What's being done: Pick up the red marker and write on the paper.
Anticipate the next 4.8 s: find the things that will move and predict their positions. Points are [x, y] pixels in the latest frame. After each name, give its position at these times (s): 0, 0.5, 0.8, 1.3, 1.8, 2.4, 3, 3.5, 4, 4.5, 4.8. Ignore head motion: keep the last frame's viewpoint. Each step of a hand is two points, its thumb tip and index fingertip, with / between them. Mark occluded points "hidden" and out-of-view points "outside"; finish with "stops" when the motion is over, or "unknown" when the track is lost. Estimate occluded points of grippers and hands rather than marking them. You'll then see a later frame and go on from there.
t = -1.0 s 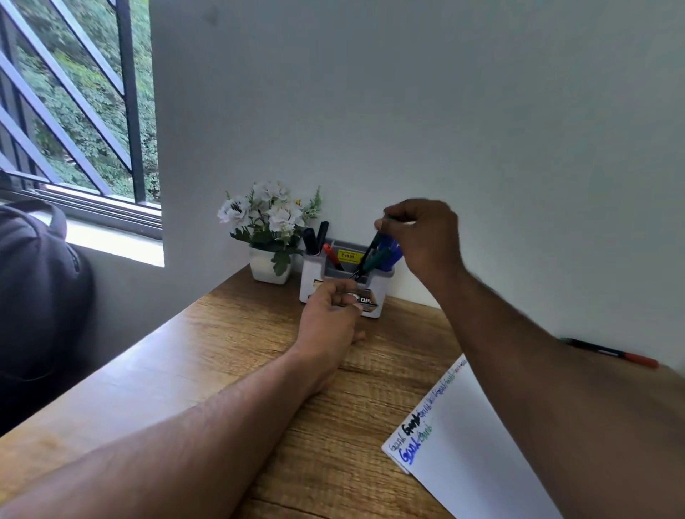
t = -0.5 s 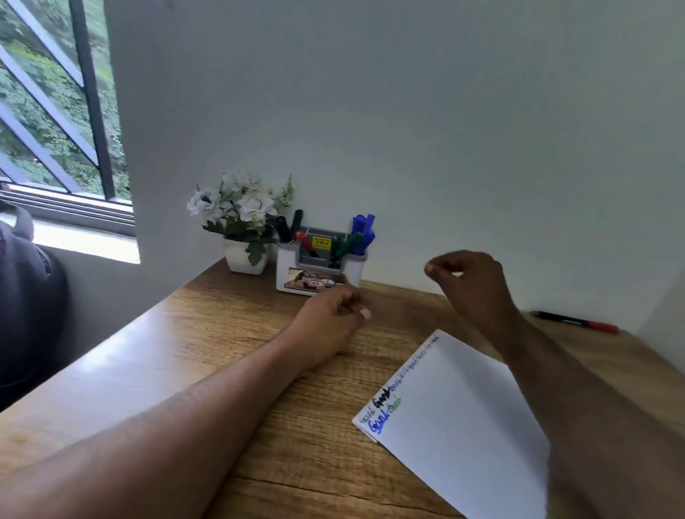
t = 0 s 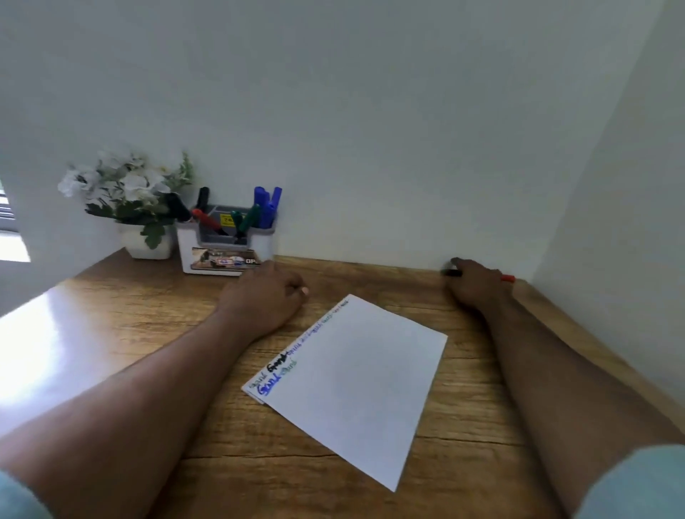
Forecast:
red marker with black barrel: [478, 275] [366, 258] [342, 268] [374, 329] [335, 321] [345, 319] [341, 330] [338, 323] [337, 321] [341, 320] [343, 317]
red marker cap: [507, 278] [369, 284] [303, 273] [265, 325] [213, 397] [217, 386] [219, 376] [225, 366] stops
left hand: [310, 286]/[306, 285] [325, 288]/[317, 251] [309, 278]/[319, 270] [272, 361]/[255, 375] [272, 405]/[295, 373] [270, 377]/[296, 366] [272, 370]/[289, 364] stops
right hand: [450, 278]/[448, 264] [366, 239]/[366, 238] [326, 242]/[336, 247] [341, 326]/[339, 326] [323, 341]/[319, 344] [324, 338]/[318, 338] [315, 340]/[312, 348] [313, 341]/[310, 347] [315, 339]/[311, 346] [317, 338]/[315, 346] [319, 335]/[317, 344]

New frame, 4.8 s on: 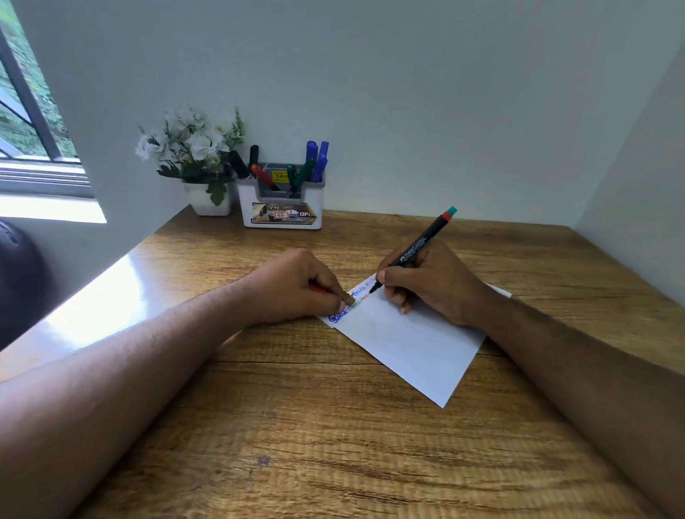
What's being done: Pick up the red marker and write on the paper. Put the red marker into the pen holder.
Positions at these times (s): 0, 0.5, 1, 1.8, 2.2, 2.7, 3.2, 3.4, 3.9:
red marker with black barrel: [413, 250] [412, 253] [415, 251] [421, 245] [392, 254] [377, 250] [296, 145] [273, 152] [266, 174]
red marker cap: [319, 288] [320, 289] [318, 289] [341, 259] [339, 268] [339, 232] [293, 117] [267, 126] [259, 168]
left hand: [343, 301]/[357, 297] [341, 301]/[355, 299] [339, 301]/[356, 298] [351, 264]/[357, 264] [348, 239]/[362, 238] [278, 202]/[280, 189] [264, 220]/[263, 203] [266, 220]/[264, 204] [267, 221]/[268, 211]
right hand: [379, 274]/[378, 282] [377, 275]/[375, 281] [380, 273]/[378, 279] [384, 249]/[379, 248] [355, 264]/[372, 256] [363, 267]/[341, 241] [294, 153]/[304, 115] [270, 152]/[256, 102] [272, 171]/[253, 150]

